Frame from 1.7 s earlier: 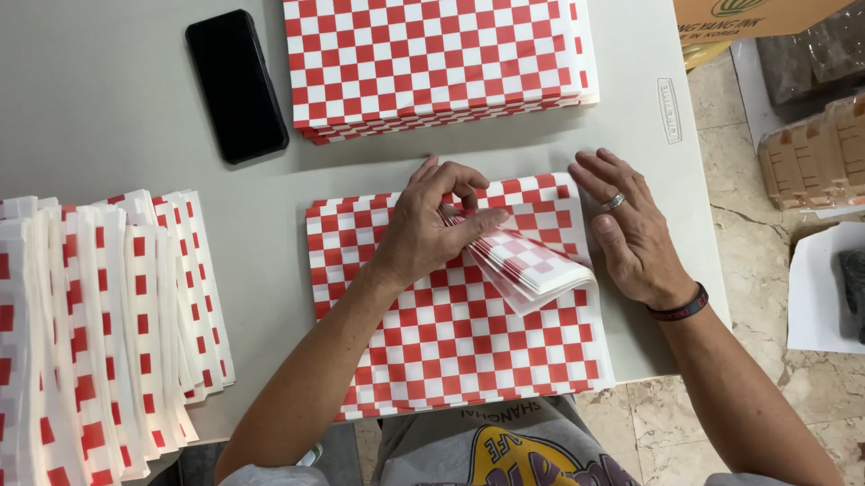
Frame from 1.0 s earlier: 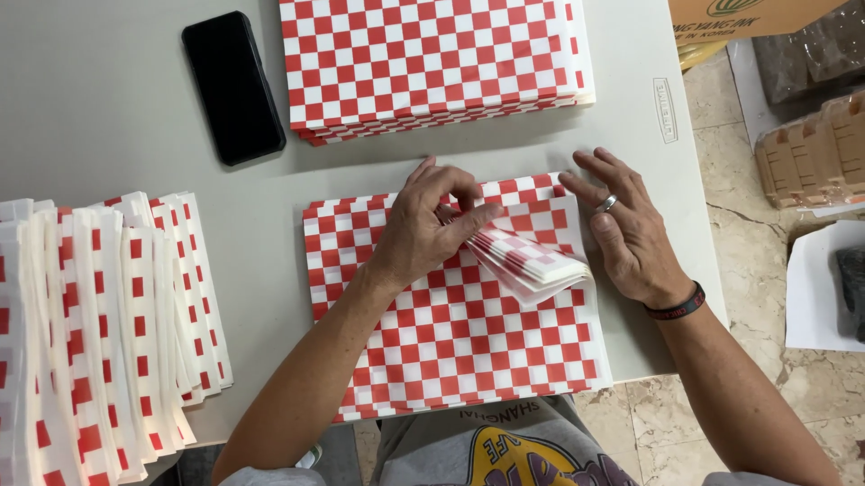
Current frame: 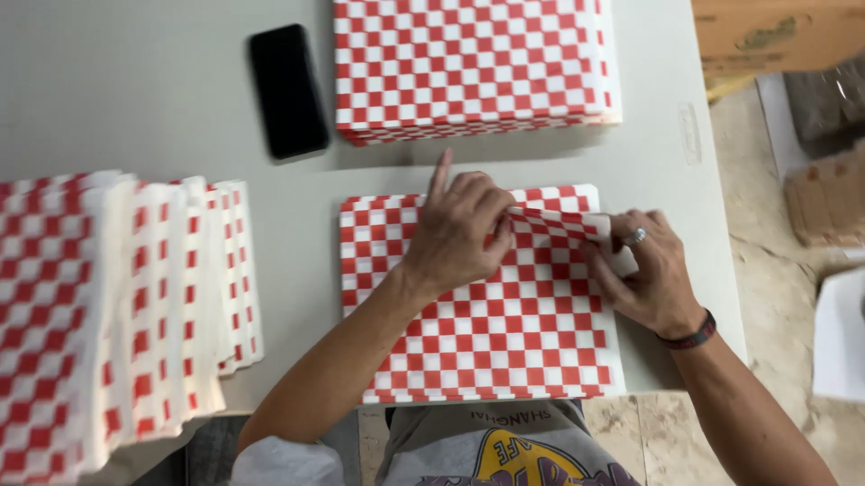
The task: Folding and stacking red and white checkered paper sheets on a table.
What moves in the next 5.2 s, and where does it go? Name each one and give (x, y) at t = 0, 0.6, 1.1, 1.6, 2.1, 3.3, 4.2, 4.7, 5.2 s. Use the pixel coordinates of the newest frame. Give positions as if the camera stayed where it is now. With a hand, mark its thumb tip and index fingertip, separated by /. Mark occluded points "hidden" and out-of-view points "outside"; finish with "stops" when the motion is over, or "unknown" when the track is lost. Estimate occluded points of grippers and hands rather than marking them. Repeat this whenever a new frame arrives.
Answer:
bunch of red and white checkered paper sheets: (480, 297) (498, 270) (476, 341) (493, 277) (497, 130) (461, 305) (459, 302) (460, 305) (481, 292)
left hand: (507, 222)/(511, 206) (388, 328)/(322, 260) (334, 348)/(318, 280) (354, 341)/(357, 297) (339, 198)/(343, 153) (483, 217)/(507, 158) (524, 204)/(504, 228) (518, 211)/(512, 217) (545, 206)/(540, 201)
right hand: (590, 253)/(596, 230) (579, 198)/(594, 189) unknown

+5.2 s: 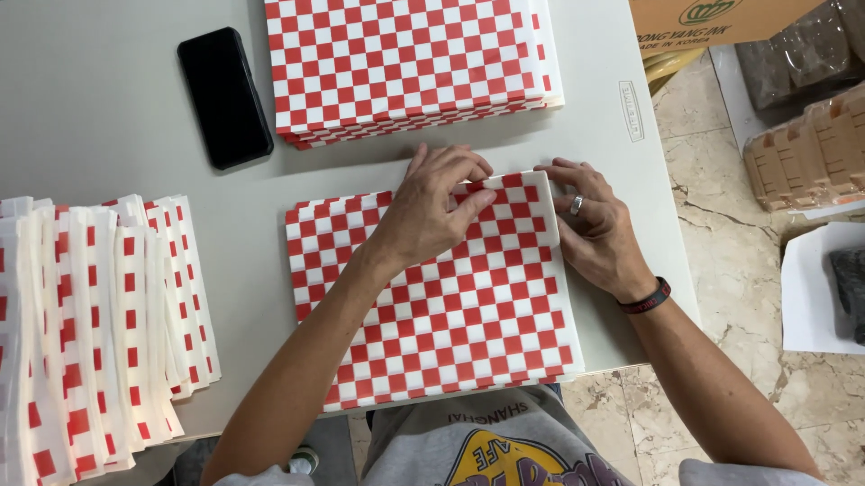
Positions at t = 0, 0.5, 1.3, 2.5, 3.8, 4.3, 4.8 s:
bunch of red and white checkered paper sheets: (432, 290) (427, 294) (428, 299) (433, 288) (412, 279) (394, 254) (414, 314)
left hand: (488, 197)/(485, 193) (483, 203)/(485, 194) (460, 213)/(471, 203) (451, 199)/(452, 176) (265, 339)/(253, 294) (269, 325)/(242, 280) (292, 347)/(234, 290)
right hand: (537, 213)/(533, 210) (537, 216)/(540, 221) (528, 234)/(527, 224) (526, 232)/(547, 244) (583, 245)/(598, 219) (590, 294)/(575, 226) (497, 276)/(513, 281)

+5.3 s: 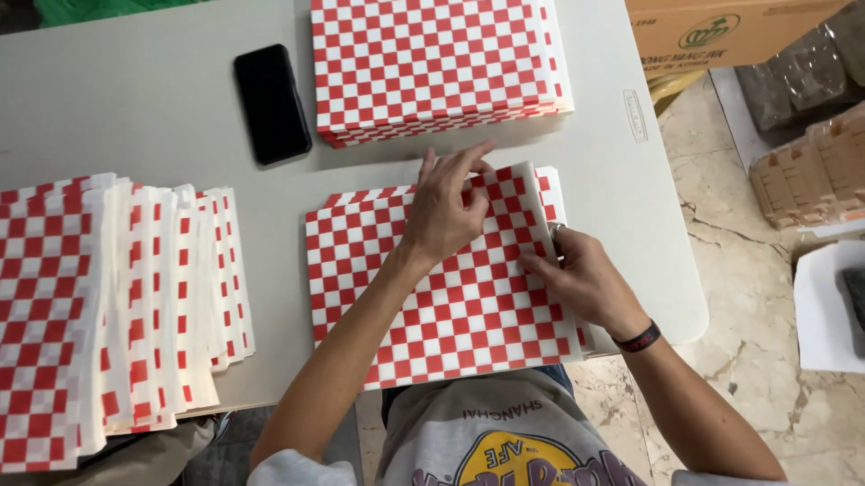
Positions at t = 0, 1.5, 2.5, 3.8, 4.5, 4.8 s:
left hand: (474, 197)/(491, 146) (483, 205)/(491, 194) (499, 197)/(502, 187) (498, 199)/(478, 212) (492, 188)/(475, 205) (498, 200)/(479, 208)
right hand: (521, 255)/(535, 263) (564, 200)/(544, 163) (562, 190)/(553, 193) (556, 199)/(533, 178) (569, 191)/(541, 173) (558, 197)/(536, 177)

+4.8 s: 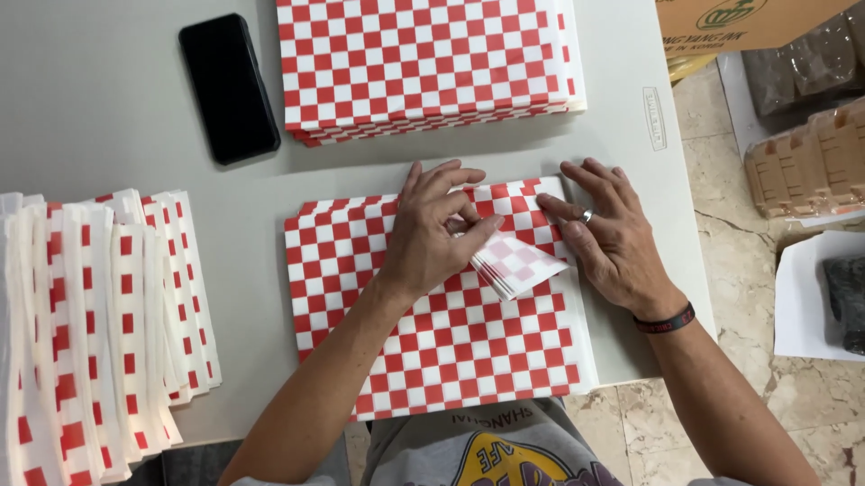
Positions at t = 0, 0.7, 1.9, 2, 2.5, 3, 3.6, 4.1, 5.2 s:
left hand: (499, 223)/(476, 229) (492, 224)/(489, 219) (465, 205)/(487, 229) (460, 198)/(481, 235) (485, 231)/(478, 237) (488, 228)/(481, 230) (497, 225)/(471, 236) (497, 223)/(475, 230) (495, 233)/(493, 227)
right hand: (569, 223)/(542, 195) (590, 230)/(567, 183) (562, 331)/(524, 275) (597, 307)/(546, 252) (565, 234)/(548, 194) (570, 240)/(543, 193) (564, 232)/(542, 197) (563, 235)/(544, 192) (559, 222)/(557, 225)

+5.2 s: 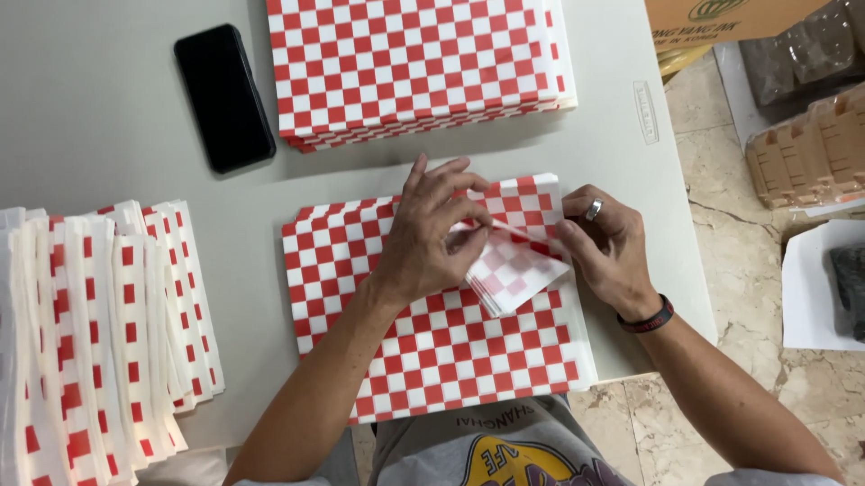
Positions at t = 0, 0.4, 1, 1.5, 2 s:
bunch of red and white checkered paper sheets: (432, 308) (435, 304) (430, 308) (450, 291) (432, 305)
left hand: (489, 229)/(487, 223) (482, 243)/(482, 236) (468, 198)/(472, 221) (492, 222)/(489, 210) (491, 217)/(473, 219)
right hand: (552, 216)/(551, 219) (549, 217)/(559, 226) (583, 275)/(540, 236) (568, 214)/(540, 202) (597, 209)/(560, 180)

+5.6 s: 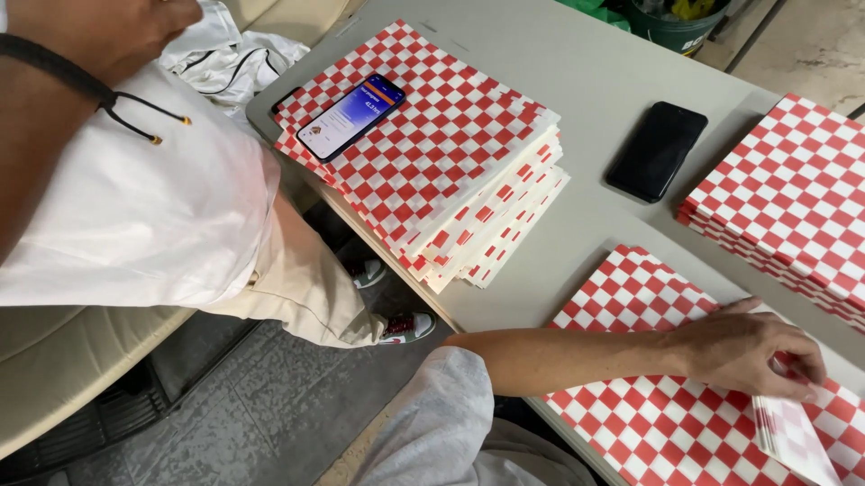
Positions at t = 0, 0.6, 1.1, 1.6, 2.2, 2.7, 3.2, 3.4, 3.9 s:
bunch of red and white checkered paper sheets: (689, 392) (682, 404) (690, 401) (695, 402) (682, 402) (684, 400) (696, 403) (707, 405) (701, 397)
left hand: (809, 401)/(813, 385) (788, 383)/(770, 383) (813, 407)/(787, 392) (826, 405)/(781, 391) (806, 402)/(811, 385) (803, 405)/(807, 395) (821, 401)/(782, 394) (833, 389)/(843, 385) (825, 400)/(777, 392)
right hand: (835, 383)/(815, 345) outside outside outside (857, 449)/(858, 457) (851, 441)/(858, 468) outside outside/(838, 451) outside

